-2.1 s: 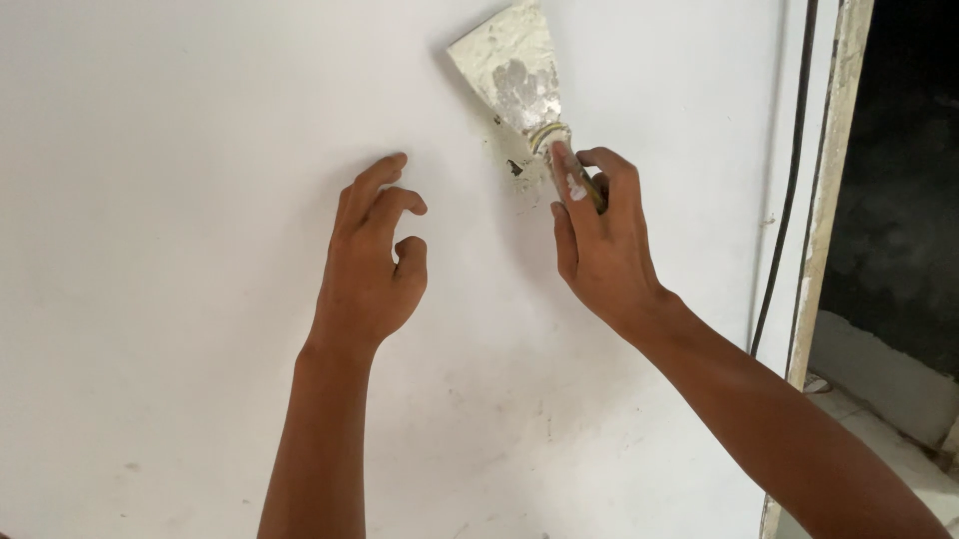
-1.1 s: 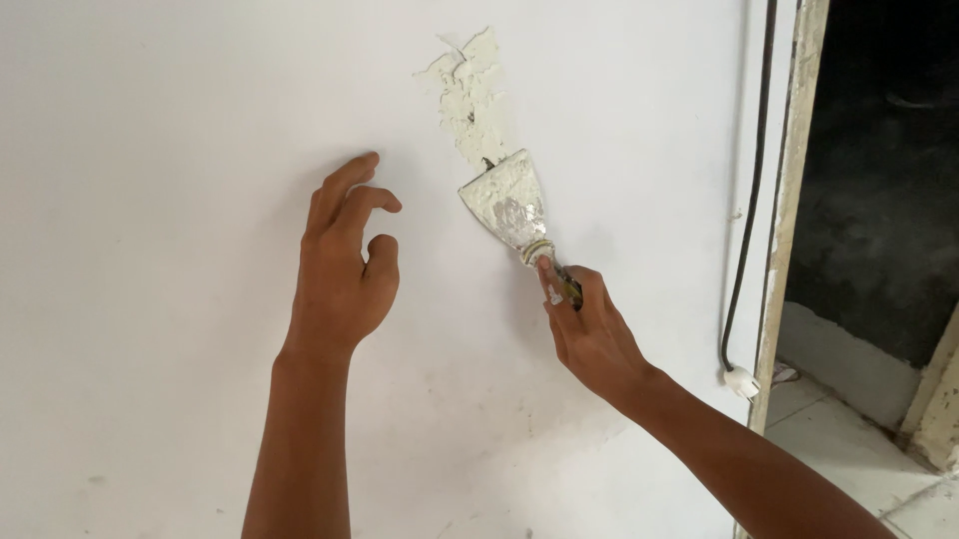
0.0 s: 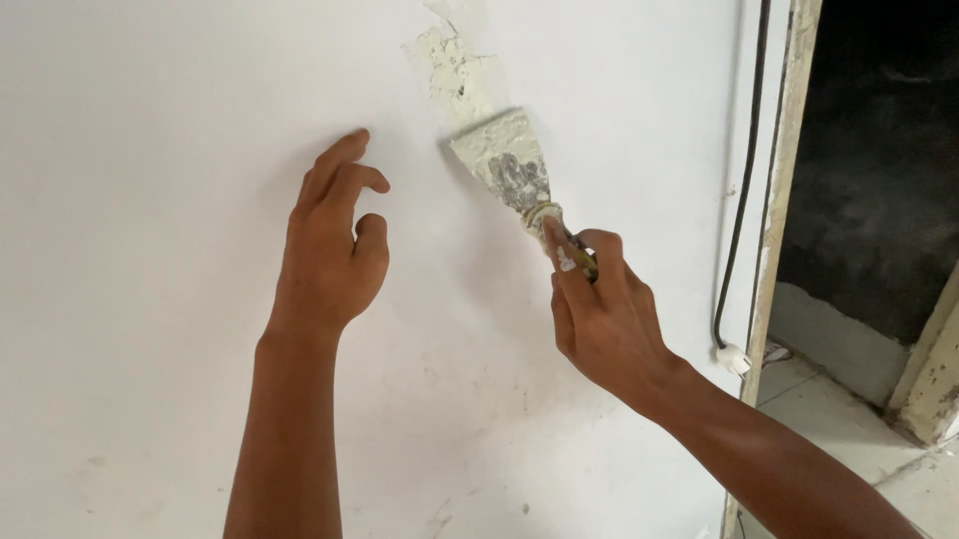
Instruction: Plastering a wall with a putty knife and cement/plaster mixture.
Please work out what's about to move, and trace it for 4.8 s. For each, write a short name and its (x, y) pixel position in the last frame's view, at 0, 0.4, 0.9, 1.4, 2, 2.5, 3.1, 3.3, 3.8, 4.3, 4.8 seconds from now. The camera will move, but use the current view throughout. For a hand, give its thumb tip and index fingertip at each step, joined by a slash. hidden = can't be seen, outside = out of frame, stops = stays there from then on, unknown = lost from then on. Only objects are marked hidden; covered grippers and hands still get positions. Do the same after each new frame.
metal putty knife: (526, 190) (512, 146) (505, 115) (521, 233) (496, 162) (533, 260) (496, 182) (519, 240) (498, 130) (504, 248) (550, 187)
left hand: (357, 225)/(381, 195) (369, 236)/(392, 204) (356, 240)/(377, 209) (359, 246)/(383, 211) (361, 254)/(382, 218) (352, 260)/(372, 222) (351, 265)/(375, 224) (349, 262)/(370, 223) (365, 268)/(377, 226) stops
right hand: (562, 275)/(549, 217) (541, 237)/(529, 173) (537, 206)/(526, 140) (550, 313)/(539, 262) (517, 243)/(513, 193) (556, 333)/(552, 292) (519, 264)/(512, 217) (538, 317)/(532, 273) (540, 218)/(532, 161) (532, 325)/(524, 278) (580, 263)/(581, 217)

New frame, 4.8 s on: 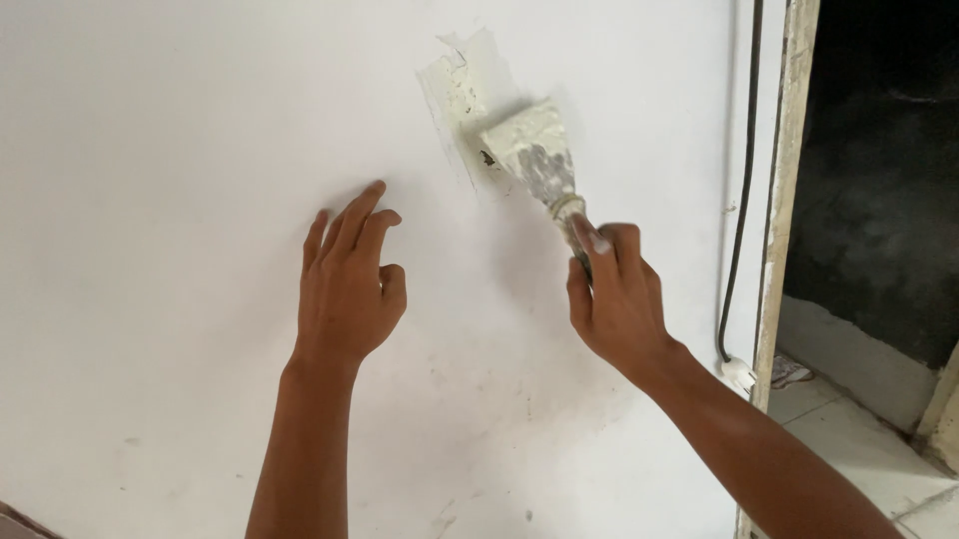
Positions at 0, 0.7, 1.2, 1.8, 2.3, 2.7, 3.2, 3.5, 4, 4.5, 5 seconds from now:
metal putty knife: (553, 184) (592, 261) (561, 202) (597, 205) (622, 210) (568, 168) (545, 242) (525, 192) (535, 233) (529, 182) (527, 229)
left hand: (374, 268)/(391, 224) (384, 267)/(403, 222) (380, 267)/(402, 222) (382, 279)/(408, 238) (377, 282)/(397, 241) (372, 283)/(392, 241) (362, 282)/(379, 237) (360, 291)/(377, 248) (366, 292)/(384, 252) (369, 297)/(389, 256) (359, 302)/(378, 257)
right hand: (582, 259)/(583, 214) (627, 332)/(632, 292) (607, 223)/(598, 221) (641, 228)/(662, 225) (665, 240)/(678, 240) (608, 214)/(617, 218) (572, 293)/(582, 298) (562, 246)/(578, 253) (559, 281)/(573, 292) (565, 235)/(578, 246) (552, 278)/(571, 289)

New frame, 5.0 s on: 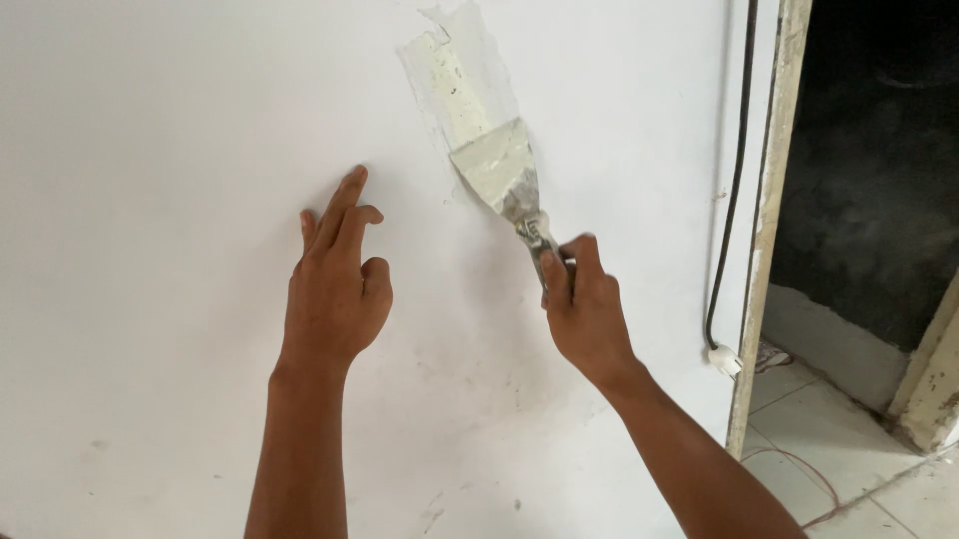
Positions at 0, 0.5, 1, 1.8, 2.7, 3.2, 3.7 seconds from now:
metal putty knife: (521, 205) (501, 127) (542, 258) (656, 332) outside hidden hidden
left hand: (354, 271)/(374, 226) (356, 267)/(374, 223) (349, 264)/(370, 222) (456, 341)/(471, 315) (883, 470)/(946, 470) outside unknown
right hand: (545, 254)/(563, 266) (533, 171)/(553, 188) (568, 304)/(582, 314) (699, 387)/(705, 380) outside unknown

